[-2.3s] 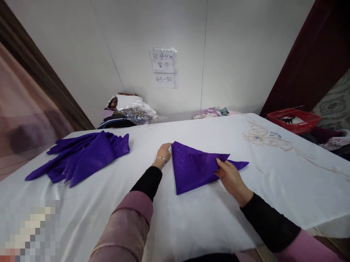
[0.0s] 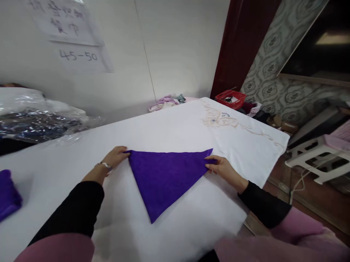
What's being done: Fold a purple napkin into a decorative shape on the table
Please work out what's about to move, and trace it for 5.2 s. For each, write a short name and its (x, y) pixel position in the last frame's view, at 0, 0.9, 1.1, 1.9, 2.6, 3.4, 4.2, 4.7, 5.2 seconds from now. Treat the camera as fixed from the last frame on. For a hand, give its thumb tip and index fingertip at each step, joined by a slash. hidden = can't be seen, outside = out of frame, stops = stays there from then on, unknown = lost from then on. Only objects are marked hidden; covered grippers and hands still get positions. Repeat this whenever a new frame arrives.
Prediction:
purple napkin: (163, 175) (164, 173) (165, 173) (164, 173) (160, 197) (156, 202) (150, 203) (147, 200) (146, 204)
left hand: (129, 153)/(128, 153) (129, 151)/(129, 154) (130, 151)/(129, 153) (130, 151)/(127, 153) (86, 213)/(79, 221) (145, 214)/(140, 196) (194, 225)/(185, 193) unknown
right hand: (206, 165)/(204, 160) (209, 151)/(208, 153) (210, 151)/(209, 152) (211, 153)/(211, 152) (191, 147)/(189, 144) (182, 150)/(179, 145) (183, 149)/(180, 144) (181, 148)/(179, 143) (181, 146)/(180, 143)

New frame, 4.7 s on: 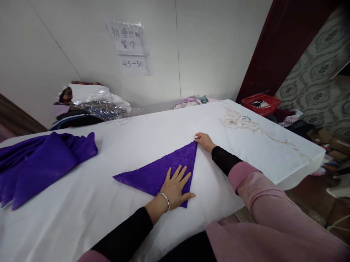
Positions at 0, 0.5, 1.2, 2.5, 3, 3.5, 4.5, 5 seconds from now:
right hand: (196, 140)/(195, 136) (195, 138)/(195, 135) (193, 183)/(185, 164) (194, 147)/(196, 150) (194, 143)/(197, 147) (196, 143)/(198, 147) (197, 141)/(196, 141) (197, 144)/(195, 142)

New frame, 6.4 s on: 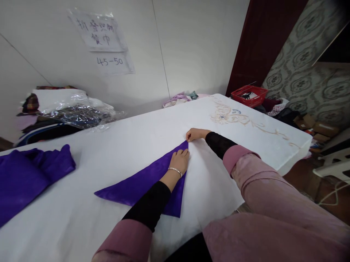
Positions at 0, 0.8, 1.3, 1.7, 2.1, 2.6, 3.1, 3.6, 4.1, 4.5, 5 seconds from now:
left hand: (186, 158)/(190, 155) (184, 167)/(190, 163) (185, 168)/(190, 163) (184, 168)/(189, 163) (184, 167)/(189, 163) (184, 167)/(189, 162) (185, 166)/(189, 161) (185, 167)/(189, 162) (185, 166)/(189, 162) (182, 173)/(187, 167) (180, 180)/(187, 174)
right hand: (189, 142)/(187, 142) (189, 148)/(186, 142) (189, 144)/(187, 142) (189, 141)/(187, 142) (188, 145)/(183, 136) (188, 149)/(190, 149) (189, 155)/(187, 154) (188, 150)/(188, 149) (186, 151)/(182, 148) (184, 164)/(179, 154) (187, 169)/(179, 154)

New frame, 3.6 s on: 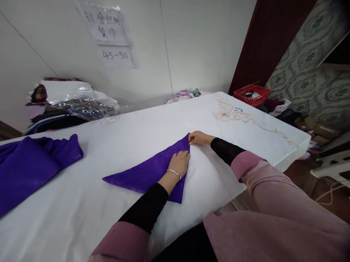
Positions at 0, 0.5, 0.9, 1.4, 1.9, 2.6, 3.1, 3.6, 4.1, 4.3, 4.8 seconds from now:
left hand: (186, 159)/(190, 155) (186, 159)/(191, 155) (184, 165)/(188, 160) (181, 171)/(188, 167) (181, 172)/(188, 167) (181, 172)/(188, 167) (181, 174)/(188, 167) (177, 185)/(185, 177) (177, 185)/(185, 177) (177, 185)/(186, 178) (177, 186)/(179, 178)
right hand: (190, 145)/(190, 143) (188, 144)/(184, 142) (186, 157)/(181, 148) (189, 162)/(181, 148) (189, 157)/(182, 149) (189, 149)/(183, 147) (187, 164)/(180, 150) (187, 160)/(181, 150) (188, 165)/(180, 152) (189, 160)/(181, 150) (185, 188)/(177, 173)

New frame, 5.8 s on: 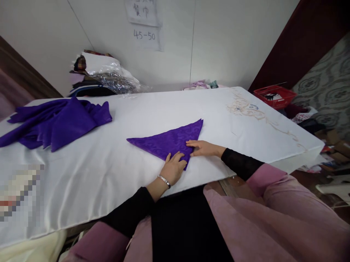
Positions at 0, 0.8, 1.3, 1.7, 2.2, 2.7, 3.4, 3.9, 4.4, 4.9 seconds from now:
purple napkin: (172, 143) (171, 143) (174, 146) (174, 146) (173, 146) (174, 145) (171, 152) stops
left hand: (183, 165)/(186, 166) (182, 170)/(186, 163) (158, 157)/(151, 146) (151, 154)/(143, 145) (137, 148)/(130, 140) (134, 147)/(143, 142) (130, 160)/(137, 154) stops
right hand: (190, 157)/(184, 147) (182, 169)/(174, 155) (183, 180)/(174, 165) (184, 180)/(174, 166) (183, 180)/(173, 165) (182, 180)/(173, 162) (192, 121)/(195, 124) (191, 120)/(193, 122) stops

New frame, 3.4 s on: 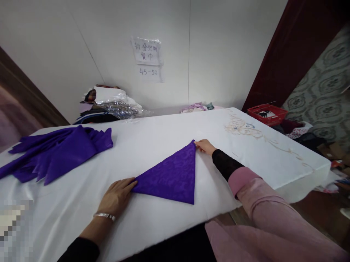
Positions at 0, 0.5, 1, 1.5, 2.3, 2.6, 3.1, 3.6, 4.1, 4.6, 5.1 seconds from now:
purple napkin: (173, 178) (172, 179) (172, 180) (172, 179) (173, 188) (173, 187) (172, 185) (180, 172) (188, 171) (190, 174) (190, 168)
left hand: (129, 190)/(137, 182) (129, 190)/(137, 182) (129, 191)/(136, 183) (129, 191)/(136, 183) (125, 208)/(135, 203) (128, 208)/(136, 203) (127, 201)/(134, 195) (165, 146)/(164, 147) (192, 144)/(189, 146) (191, 147)/(189, 143) (187, 143)/(185, 142)
right hand: (193, 143)/(197, 146) (193, 141)/(194, 143) (193, 143)/(194, 144) (194, 142)/(195, 143) (191, 145)/(189, 147) (188, 195)/(183, 187) (201, 211)/(193, 206) (202, 210)/(198, 205) (204, 207)/(202, 205) (207, 206)/(206, 208) (217, 192)/(220, 195)

